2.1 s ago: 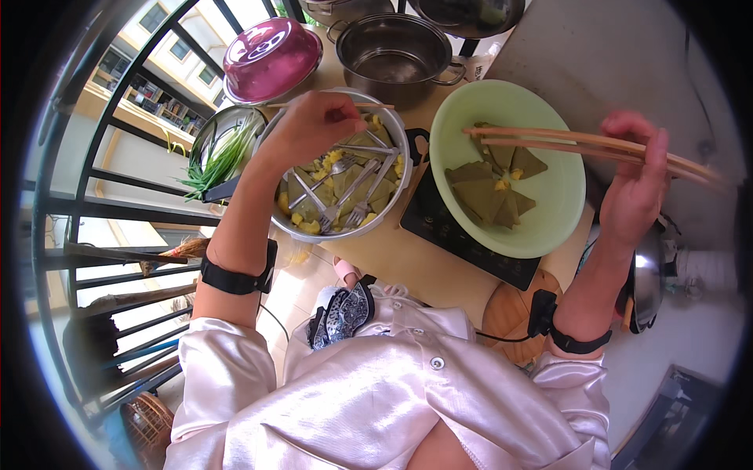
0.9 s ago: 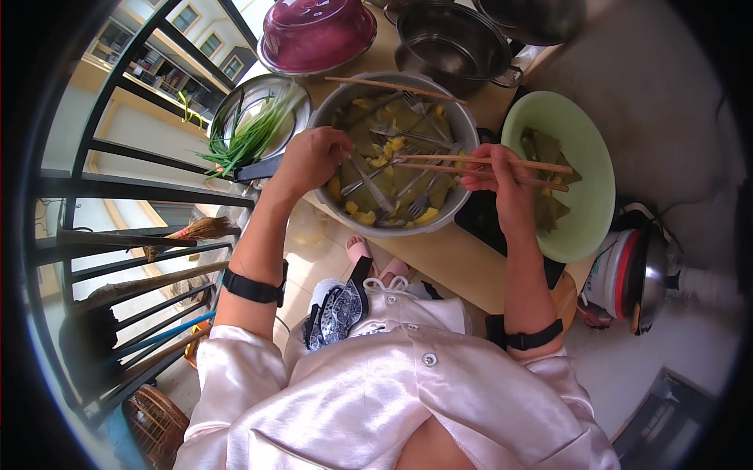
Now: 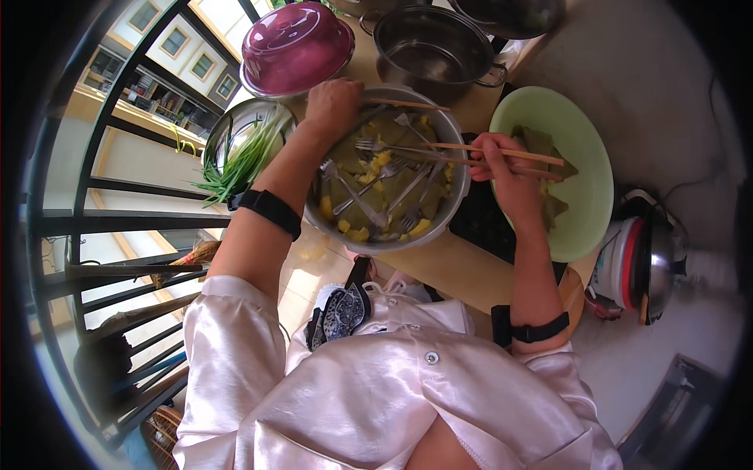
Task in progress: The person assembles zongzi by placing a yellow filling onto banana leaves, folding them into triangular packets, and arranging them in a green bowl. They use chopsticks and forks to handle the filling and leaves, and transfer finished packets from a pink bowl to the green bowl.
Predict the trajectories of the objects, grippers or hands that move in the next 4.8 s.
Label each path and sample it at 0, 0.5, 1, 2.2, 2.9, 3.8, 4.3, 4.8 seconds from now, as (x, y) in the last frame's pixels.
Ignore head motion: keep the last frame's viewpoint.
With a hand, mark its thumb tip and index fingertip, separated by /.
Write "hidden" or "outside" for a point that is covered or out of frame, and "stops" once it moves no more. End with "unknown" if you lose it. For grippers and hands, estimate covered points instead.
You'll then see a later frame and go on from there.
pair of wooden chopsticks: (476, 156) (490, 147) (335, 161) (348, 181) (362, 162) (282, 155) (306, 159) (305, 166)
metal fork: (394, 149) (394, 149) (393, 148) (395, 127) (430, 85) (419, 97) (404, 117) (399, 120)
left hand: (356, 100)/(358, 93) (368, 122)/(356, 118) (335, 135)/(350, 150) (349, 160)/(358, 156) (345, 136)/(366, 136) (298, 150)/(294, 145) (313, 163)/(302, 133) (317, 164)/(311, 135)
right hand: (491, 138)/(478, 140) (500, 136)/(482, 131) (422, 170)/(413, 158) (427, 136)/(420, 127) (444, 117)/(435, 126) (436, 126)/(428, 136) (421, 143)/(415, 152) (418, 144)/(408, 151)

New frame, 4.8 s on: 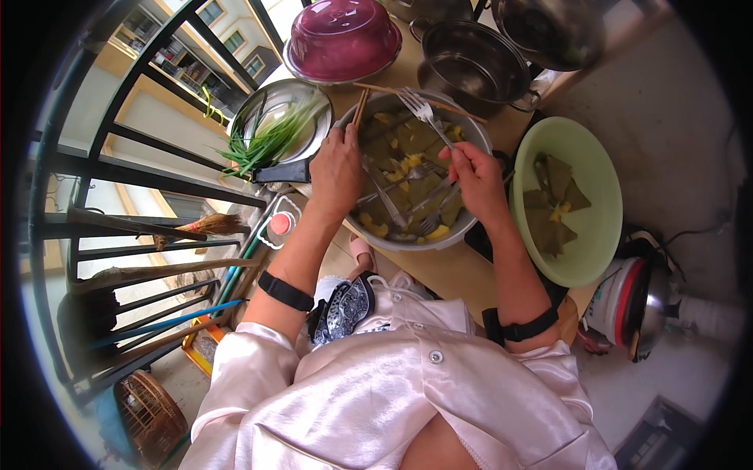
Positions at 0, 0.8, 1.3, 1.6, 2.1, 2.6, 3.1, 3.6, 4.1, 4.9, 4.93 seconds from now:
metal fork: (434, 127) (378, 156) (370, 148) (357, 133) (361, 147) (399, 149) (390, 152) (379, 152) (396, 152) stops
metal fork: (428, 196) (428, 196) (427, 202) (461, 167) (479, 145) (407, 147) (398, 148) (386, 148) (405, 147) hidden hidden
metal fork: (446, 136) (446, 136) (446, 136) (446, 136) (446, 136) (446, 136) (441, 132) (439, 135) (422, 145) (406, 153) (406, 153)
left hand: (350, 153)/(351, 124) (385, 170)/(391, 181) (377, 160)/(388, 168) (366, 146)/(378, 152) (374, 157)/(389, 160) (409, 160)/(419, 180) (395, 160)/(404, 186) (392, 161)/(405, 177) (406, 159)/(421, 162) (408, 174)/(418, 172) (408, 174)/(418, 172)
right hand: (454, 152)/(443, 157) (455, 189)/(447, 177) (460, 184)/(459, 178) (509, 152)/(508, 154) (526, 165)/(524, 161) (444, 205)/(442, 205) (461, 162)/(460, 163) (454, 156)/(455, 156) (423, 169)/(422, 166) (459, 186)/(455, 184) (459, 185)/(454, 182)

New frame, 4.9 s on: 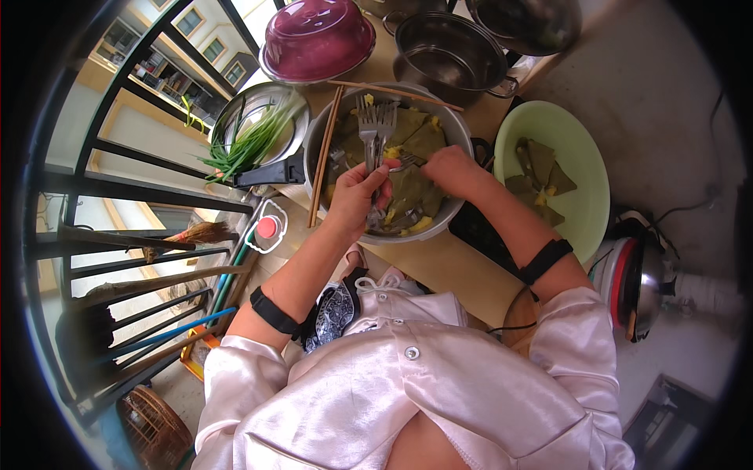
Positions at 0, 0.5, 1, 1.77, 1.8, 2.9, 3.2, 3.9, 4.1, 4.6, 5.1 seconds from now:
metal fork: (373, 150) (357, 150) (367, 155) (346, 154) (346, 153) (326, 158) (337, 154) (370, 149) (341, 128) (332, 131) (313, 130)
metal fork: (382, 146) (367, 141) hidden hidden hidden hidden hidden hidden hidden hidden hidden
metal fork: (424, 162) (431, 159) (392, 165) hidden hidden hidden hidden hidden hidden hidden hidden
metal fork: hidden hidden hidden (391, 109) (391, 109) (385, 123) (418, 134) (379, 139) hidden hidden hidden
left hand: (386, 167)/(396, 164) (369, 156)/(371, 162) (379, 159)/(384, 161) (362, 162)/(367, 157) (362, 162)/(367, 157) (349, 164)/(349, 157) (360, 162)/(361, 155) (380, 154)/(389, 153) (354, 133)/(367, 130) (343, 137)/(354, 129) (323, 131)/(335, 120)
right hand: (440, 175)/(435, 173) (477, 157)/(481, 151) (397, 182)/(397, 183) (410, 132)/(407, 124) (406, 130)/(402, 121) (406, 141)/(400, 136) (435, 149)/(430, 142) (408, 152)/(408, 148) (409, 160)/(410, 154) (368, 191)/(369, 187) (362, 188)/(367, 185)

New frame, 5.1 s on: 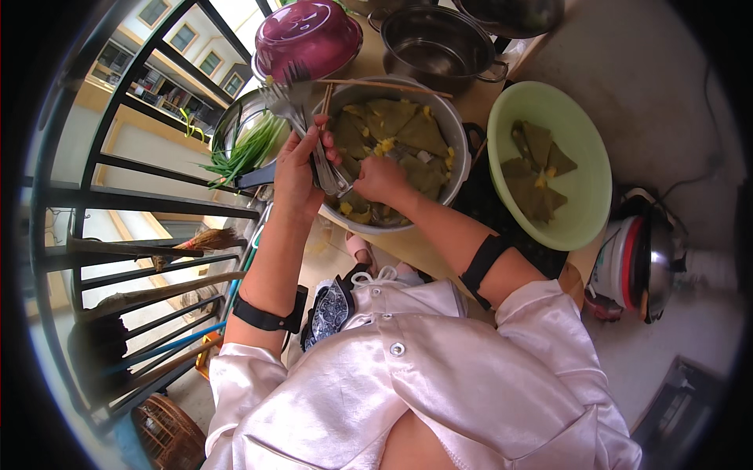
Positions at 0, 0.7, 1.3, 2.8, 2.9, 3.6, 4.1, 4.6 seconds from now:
metal fork: (304, 127) (285, 124) (367, 143) (298, 128) (298, 128) (345, 141) (363, 142) (364, 134)
metal fork: (349, 188) (379, 146) (375, 141) hidden hidden hidden hidden hidden
metal fork: hidden (363, 177) hidden (364, 163) (392, 136) (435, 113) (375, 139) hidden
left hand: (313, 127)/(323, 116) (294, 125)/(306, 114) (380, 148)/(383, 143) (315, 128)/(318, 118) (317, 129)/(319, 119) (366, 147)/(366, 139) (375, 141)/(384, 139) (373, 137)/(388, 132)
right hand: (360, 183)/(364, 179) (393, 153)/(391, 158) (384, 157)/(384, 155) (374, 162)/(370, 153) (396, 133)/(396, 127) (470, 116)/(451, 106) (403, 159)/(392, 139) (392, 183)/(385, 154)

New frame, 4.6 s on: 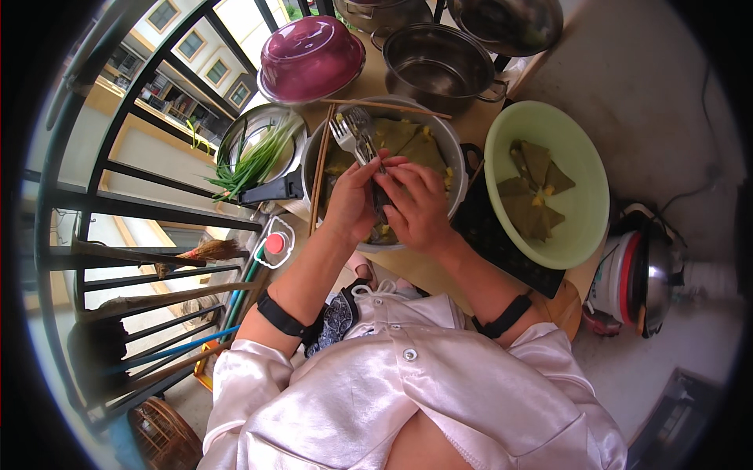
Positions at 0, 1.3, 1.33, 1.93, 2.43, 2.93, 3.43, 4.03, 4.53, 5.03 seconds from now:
metal fork: (365, 155) (316, 139) (312, 137) (290, 131) (287, 132) (345, 132) (531, 203) (566, 311) (546, 309) (547, 307)
left hand: (373, 158)/(388, 153) (330, 136)/(335, 120) (326, 135)/(331, 120) (302, 128)/(311, 112) (299, 128)/(306, 115) (358, 138)/(362, 124) (534, 222)/(541, 217) (561, 320)/(564, 304) (548, 294)/(548, 290) (509, 241)/(512, 238)
right hand: (391, 204)/(384, 176) (433, 161)/(435, 156) (435, 157)/(438, 153) (419, 173)/(419, 166) (415, 177)/(415, 167) (390, 175)/(383, 165) (514, 244)/(528, 228) (549, 321)/(548, 314) (533, 318)/(541, 318) (532, 321)/(553, 322)

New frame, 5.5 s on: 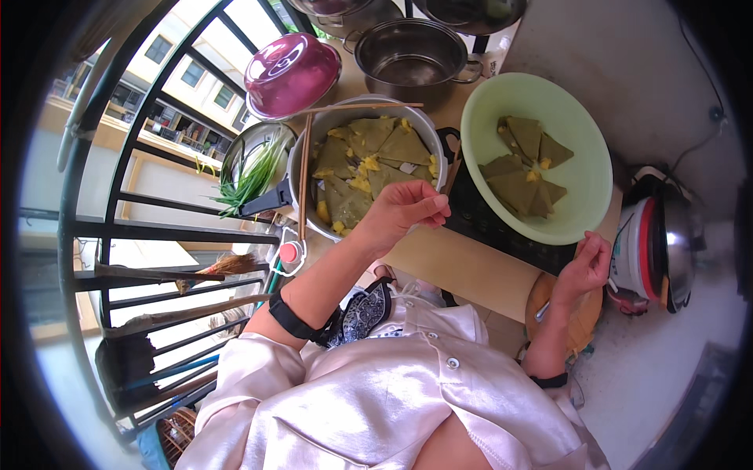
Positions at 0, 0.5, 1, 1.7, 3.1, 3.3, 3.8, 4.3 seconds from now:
pair of wooden chopsticks: (304, 175) (304, 176) (336, 171) (465, 199) (487, 183) (487, 182) (491, 178) (456, 195)
left hand: (439, 196)/(440, 206) (269, 172)/(283, 160) (285, 147)/(296, 141) (405, 184)/(418, 172) (407, 183)/(415, 178) (409, 184)/(415, 177) (406, 187)/(412, 181) (380, 183)/(392, 174)
right hand: (592, 237)/(585, 235) (327, 191)/(308, 179) (338, 184)/(332, 175) (465, 184)/(453, 186) (500, 171)/(481, 172) (502, 167)/(485, 169) (505, 163)/(490, 164) (454, 176)/(445, 187)

